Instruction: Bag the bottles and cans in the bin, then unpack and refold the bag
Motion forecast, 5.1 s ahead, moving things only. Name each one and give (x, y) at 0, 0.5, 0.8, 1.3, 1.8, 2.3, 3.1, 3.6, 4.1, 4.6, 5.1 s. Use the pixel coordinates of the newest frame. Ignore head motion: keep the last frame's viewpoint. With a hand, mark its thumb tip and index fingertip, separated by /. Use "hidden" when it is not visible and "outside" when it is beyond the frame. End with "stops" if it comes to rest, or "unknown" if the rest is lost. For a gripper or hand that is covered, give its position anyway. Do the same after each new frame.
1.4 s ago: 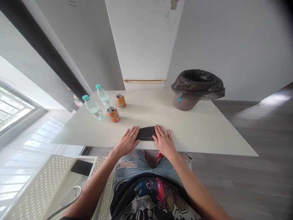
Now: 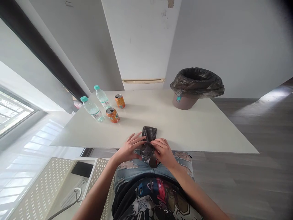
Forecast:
folded black plastic bag: (148, 142) (148, 131) (148, 126) (147, 126) (148, 126) (189, 127) (218, 130) stops
small mauve waste bin: (187, 96) (187, 96) (187, 96) (187, 96) (187, 96) (187, 96) (187, 96) (187, 96) (187, 96) (186, 97) (180, 99)
translucent black bin liner: (197, 81) (197, 81) (197, 81) (197, 81) (197, 81) (197, 81) (197, 81) (197, 81) (197, 81) (194, 82) (184, 84)
left hand: (140, 154)/(147, 142) (145, 135)/(144, 130) (144, 135)/(144, 128) (132, 132)/(136, 129) stops
right hand: (154, 148)/(148, 146) (152, 136)/(153, 136) (149, 137)/(143, 132) (141, 134)/(140, 125) (140, 134)/(140, 125) (180, 128)/(182, 122) (203, 128)/(211, 120) (202, 127)/(209, 125) (199, 123)/(206, 113) (192, 87)/(201, 73) (179, 90)/(182, 86)

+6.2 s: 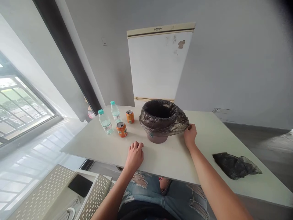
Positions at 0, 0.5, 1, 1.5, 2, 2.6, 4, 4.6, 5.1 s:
clear bottle with teal cap: (106, 123) (106, 123) (107, 123) (138, 90) (166, 108) (167, 112) stops
left hand: (139, 150)/(143, 148) (124, 137)/(126, 139) (105, 115)/(103, 110) (132, 84)/(128, 71) (169, 113)/(171, 108) (168, 108)/(167, 103) (177, 137)/(176, 138) (118, 102)/(119, 100) (115, 104)/(115, 102)
right hand: (186, 126)/(186, 125) (179, 129)/(179, 129) (178, 129)/(178, 129) (178, 129)/(177, 130) stops

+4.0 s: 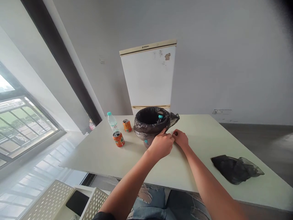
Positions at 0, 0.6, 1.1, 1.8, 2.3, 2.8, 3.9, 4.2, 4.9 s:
clear bottle with teal cap: (113, 122) (113, 122) (111, 121) (148, 109) (152, 117) (148, 118) stops
orange soda can: (119, 139) (119, 139) (119, 139) (119, 139) (119, 139) (119, 139) (151, 113) (153, 118) hidden
left hand: (171, 142)/(170, 144) (113, 113)/(114, 111) (112, 115)/(112, 113) (149, 98)/(146, 96) (152, 117)/(155, 113) (119, 113)/(117, 114) (153, 111)/(148, 100) (155, 122)/(154, 114) (129, 118)/(123, 114)

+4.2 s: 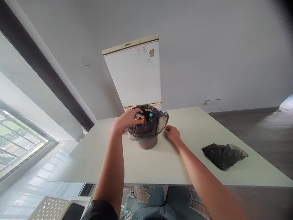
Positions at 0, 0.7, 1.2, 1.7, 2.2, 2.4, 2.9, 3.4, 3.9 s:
translucent black bin liner: (146, 126) (146, 126) (146, 126) (146, 126) (146, 126) (146, 126) (143, 126) (132, 126) (128, 114)
orange soda can: (116, 129) (116, 129) (113, 118) (137, 114) (142, 119) stops
left hand: (143, 122)/(143, 114) (119, 121)/(112, 117) (116, 117)/(108, 114) (140, 112)/(134, 107) (147, 122)/(139, 124) (136, 114)/(133, 111) (129, 132)/(133, 136) (121, 133)/(121, 136) (110, 112)/(106, 114)
right hand: (167, 131)/(166, 132) (167, 131)/(166, 132) (167, 131)/(166, 132) (167, 132)/(166, 132) (167, 132)/(166, 132) (167, 132)/(166, 132) (165, 124)/(166, 130) (160, 121)/(162, 129) (166, 100)/(167, 107)

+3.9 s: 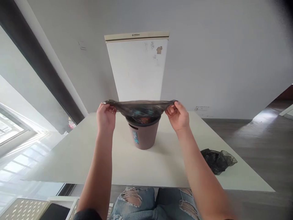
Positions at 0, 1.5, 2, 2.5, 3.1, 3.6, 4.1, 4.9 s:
translucent black bin liner: (142, 111) (145, 96) (143, 109) (144, 96) (146, 92) (146, 90) (150, 80) (147, 87)
left hand: (111, 106)/(106, 107) (120, 93)/(121, 93) (106, 97)/(107, 97) (125, 100)/(125, 97) (117, 94)/(114, 102) (140, 99)/(142, 100) (146, 106)/(146, 109) (140, 97)/(142, 97)
right hand: (176, 101)/(175, 108) (165, 88)/(165, 92) unknown

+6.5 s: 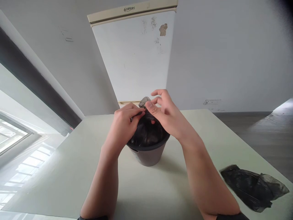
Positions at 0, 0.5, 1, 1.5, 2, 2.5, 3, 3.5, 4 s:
left hand: (142, 113)/(147, 119) (144, 113)/(140, 124) (142, 111)/(140, 121) (130, 110)/(132, 116) (129, 105)/(130, 113) (136, 103)/(139, 114) (142, 111)/(137, 103) (147, 112)/(142, 107) (132, 103)/(129, 103)
right hand: (148, 103)/(151, 96) (150, 117)/(142, 120) (151, 118)/(145, 125) (158, 122)/(166, 131) (157, 115)/(163, 122) (148, 102)/(152, 112) (146, 112)/(143, 109) (144, 118)/(144, 121) (143, 113)/(145, 112)

